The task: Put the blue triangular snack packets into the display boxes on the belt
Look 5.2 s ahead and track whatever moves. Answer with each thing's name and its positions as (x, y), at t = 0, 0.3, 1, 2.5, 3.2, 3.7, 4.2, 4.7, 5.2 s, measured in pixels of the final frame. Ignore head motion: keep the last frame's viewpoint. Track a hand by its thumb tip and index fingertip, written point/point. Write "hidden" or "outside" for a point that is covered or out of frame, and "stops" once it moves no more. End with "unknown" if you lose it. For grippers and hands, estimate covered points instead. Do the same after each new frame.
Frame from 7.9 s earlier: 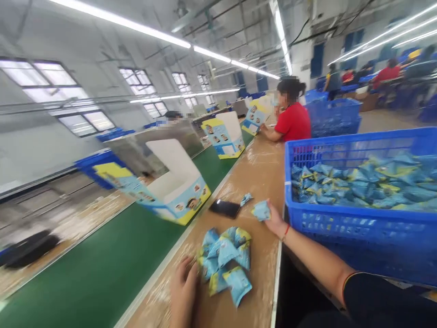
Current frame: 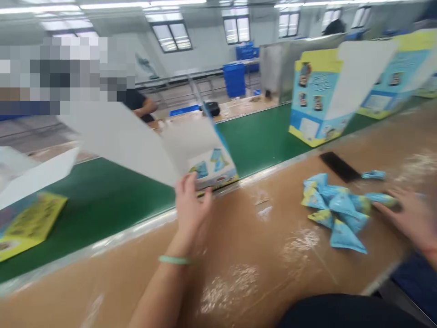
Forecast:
blue and yellow display box: (195, 157) hidden hidden (138, 174) stops
blue and yellow display box: (324, 100) (324, 100) (302, 110) (291, 120) (243, 124) (178, 153) stops
blue triangular snack packet: (361, 204) (366, 195) (382, 199) hidden hidden hidden hidden hidden hidden
blue triangular snack packet: (347, 237) (347, 237) (347, 237) (347, 237) (347, 237) (322, 245) (285, 250) (285, 246) (287, 249)
blue triangular snack packet: hidden hidden hidden (374, 196) (374, 188) (396, 240) (348, 237) (379, 254) (315, 243)

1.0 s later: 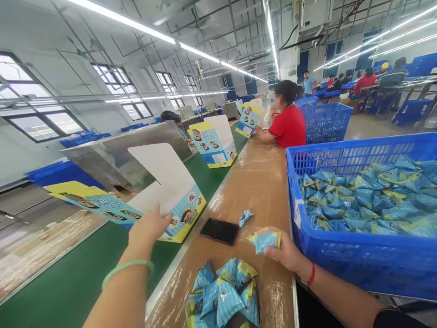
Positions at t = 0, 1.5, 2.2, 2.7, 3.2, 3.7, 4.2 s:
blue and yellow display box: (160, 200) (153, 218) (28, 316) hidden hidden hidden hidden
blue triangular snack packet: hidden (243, 281) (244, 258) outside outside outside outside
left hand: (167, 211)/(159, 206) (138, 247)/(132, 255) outside unknown
right hand: (262, 251)/(256, 237) (241, 253)/(237, 246) (248, 261)/(250, 255) outside outside outside outside

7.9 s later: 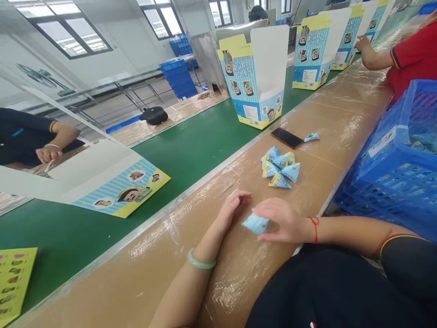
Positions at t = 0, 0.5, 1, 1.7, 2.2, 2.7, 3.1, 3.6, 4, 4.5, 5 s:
blue triangular snack packet: (255, 222) (263, 207) (261, 208) (263, 207) (257, 211) (246, 241) stops
blue triangular snack packet: (279, 181) (279, 181) (285, 175) (295, 175) (267, 205) (249, 219) (246, 223) stops
blue triangular snack packet: hidden hidden hidden (288, 162) (288, 162) (279, 165) (280, 172) (273, 190) (303, 136) (287, 166) (296, 183)
blue triangular snack packet: (292, 171) (292, 171) (292, 171) (292, 171) (292, 171) (292, 171) (292, 171) (292, 171) (292, 171) (292, 171) (306, 155)
left hand: (239, 199)/(250, 196) (264, 211)/(267, 194) (268, 218)/(269, 199) (269, 217)/(269, 194) (272, 222)/(266, 179) (269, 218)/(269, 211) (266, 206)/(268, 195) (269, 191)/(264, 196) (253, 172)/(253, 173) (259, 176)/(255, 168) (274, 199)/(275, 172)
right hand: (259, 247)/(249, 219) (283, 183)/(283, 177) (286, 178)/(276, 162) (290, 181)/(291, 163) (277, 204)/(271, 179) (281, 174)/(276, 164) (284, 180)/(276, 170) (273, 187)/(271, 188) (322, 136)/(320, 144) (297, 165)/(295, 170) (298, 154)/(304, 151)

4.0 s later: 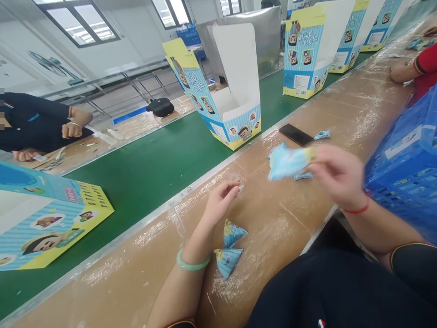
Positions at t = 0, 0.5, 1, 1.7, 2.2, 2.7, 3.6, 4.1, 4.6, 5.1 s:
blue triangular snack packet: (290, 161) (273, 188) (281, 209) stops
blue triangular snack packet: (303, 175) (303, 175) (301, 168) (325, 160) (262, 190) (332, 141) (274, 191) stops
blue triangular snack packet: (294, 159) (294, 159) (294, 159) (294, 159) (294, 159) (293, 156) (293, 149) (311, 152) (305, 181) (305, 181)
blue triangular snack packet: (288, 157) (288, 157) (288, 157) (288, 157) (288, 157) (288, 157) hidden hidden (298, 152) (320, 143)
left hand: (238, 187)/(239, 186) (244, 193)/(243, 180) (260, 217)/(265, 186) (262, 214)/(265, 193) (267, 199)/(267, 183) (263, 199)/(262, 179) (269, 207)/(268, 178) (264, 205)/(263, 180) (261, 204)/(260, 182) (258, 205)/(258, 187)
right hand: (313, 163)/(311, 171) (284, 188)/(282, 193) (293, 166)/(300, 163) (310, 171)/(308, 151) (268, 190)/(267, 188) (330, 154)/(326, 158) (286, 158)/(288, 148) (312, 161)/(313, 140) (293, 158)/(298, 146) (314, 150)/(315, 134)

